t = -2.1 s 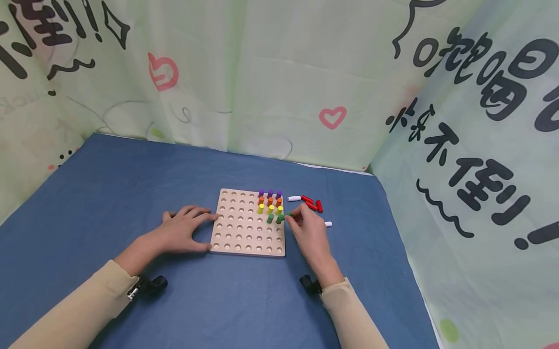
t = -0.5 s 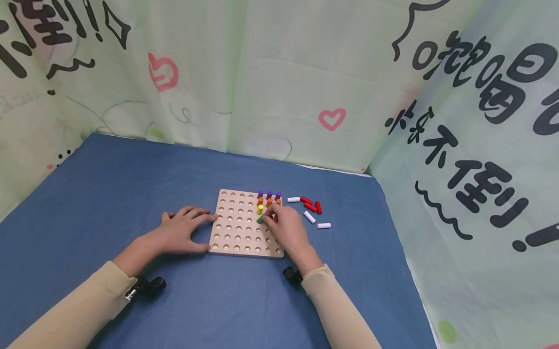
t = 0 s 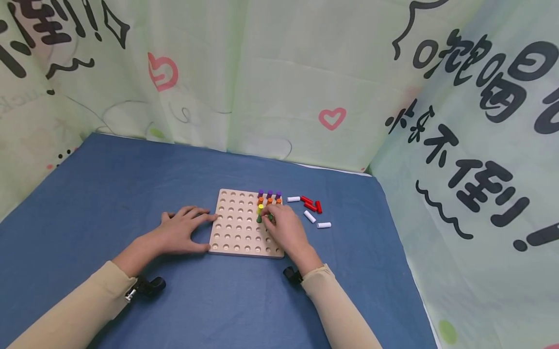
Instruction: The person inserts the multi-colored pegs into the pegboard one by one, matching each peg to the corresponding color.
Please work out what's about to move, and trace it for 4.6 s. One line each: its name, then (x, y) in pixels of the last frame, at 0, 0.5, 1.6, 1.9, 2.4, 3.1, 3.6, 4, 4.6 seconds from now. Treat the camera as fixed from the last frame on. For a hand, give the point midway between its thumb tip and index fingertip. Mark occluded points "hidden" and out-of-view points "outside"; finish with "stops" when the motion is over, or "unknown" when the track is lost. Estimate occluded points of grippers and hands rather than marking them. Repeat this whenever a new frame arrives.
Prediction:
white peg: (324, 225) (324, 225) (320, 225) (322, 230) (319, 236) (303, 229) (291, 229) (285, 226) (281, 228)
right hand: (270, 216) (274, 214) (324, 222) (327, 226) (323, 229) (308, 228) (296, 224) (291, 223) (289, 224)

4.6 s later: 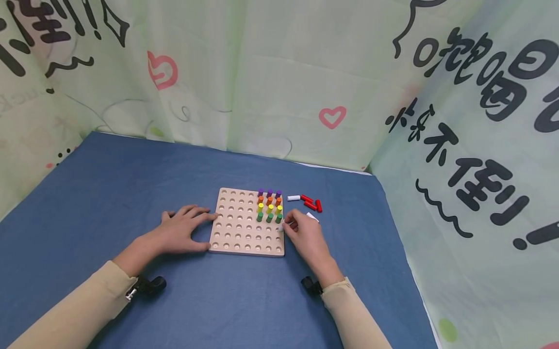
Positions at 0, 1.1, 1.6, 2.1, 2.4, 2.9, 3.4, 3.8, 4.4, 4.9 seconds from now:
white peg: (313, 217) hidden hidden (307, 224) (303, 225) (299, 222) (292, 222) (279, 220) (271, 227) (269, 227)
right hand: (290, 223) (294, 220) (306, 218) (310, 223) (307, 223) (302, 221) (297, 217) (291, 215) (281, 221) (278, 226)

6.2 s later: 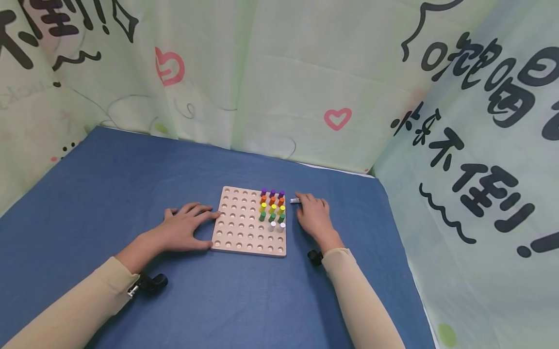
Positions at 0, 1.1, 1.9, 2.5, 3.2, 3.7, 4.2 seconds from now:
white peg: (294, 201) (292, 209) (284, 209) (267, 219) (261, 224) stops
right hand: (304, 201) (296, 207) (286, 207) (276, 214) (272, 220) (271, 219) (269, 224)

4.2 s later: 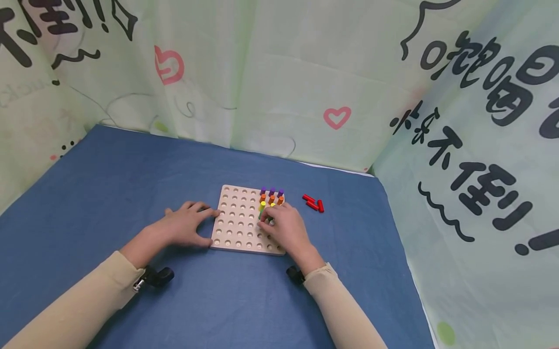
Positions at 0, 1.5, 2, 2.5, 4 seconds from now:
red peg: (321, 206) hidden (323, 204) (319, 208) (284, 228)
red peg: (312, 206) (312, 208) (314, 217) stops
right hand: (268, 223) (326, 209) (329, 208) (325, 209) (291, 223)

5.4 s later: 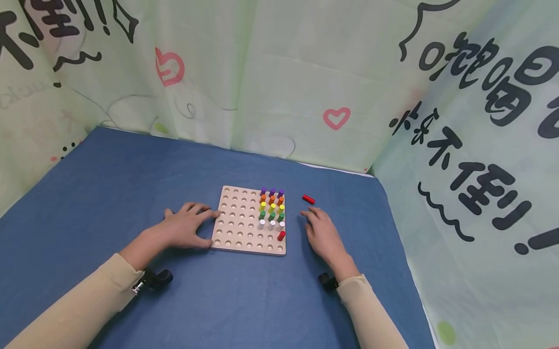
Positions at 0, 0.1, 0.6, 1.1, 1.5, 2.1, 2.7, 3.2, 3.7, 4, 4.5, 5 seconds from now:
red peg: hidden hidden (315, 223) (311, 222) (305, 217) (290, 225) (275, 233) (271, 235) stops
right hand: (310, 218) (314, 217) (320, 223) (314, 219) (308, 219) (298, 222) (283, 228) (278, 230) (283, 228) (297, 216) (304, 203) (311, 204)

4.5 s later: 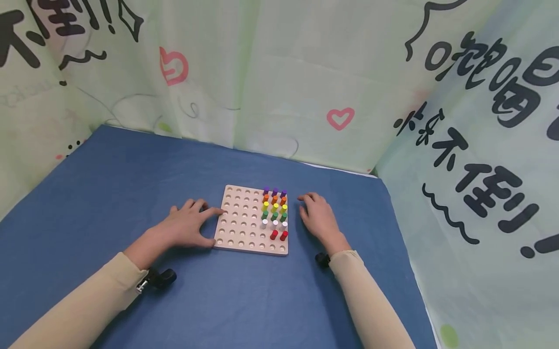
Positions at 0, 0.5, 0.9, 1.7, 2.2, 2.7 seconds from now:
red peg: (309, 202) (308, 204) (313, 212) (307, 220) (292, 225) hidden
right hand: (307, 203) (314, 204) (320, 211) (311, 219) (299, 217) unknown

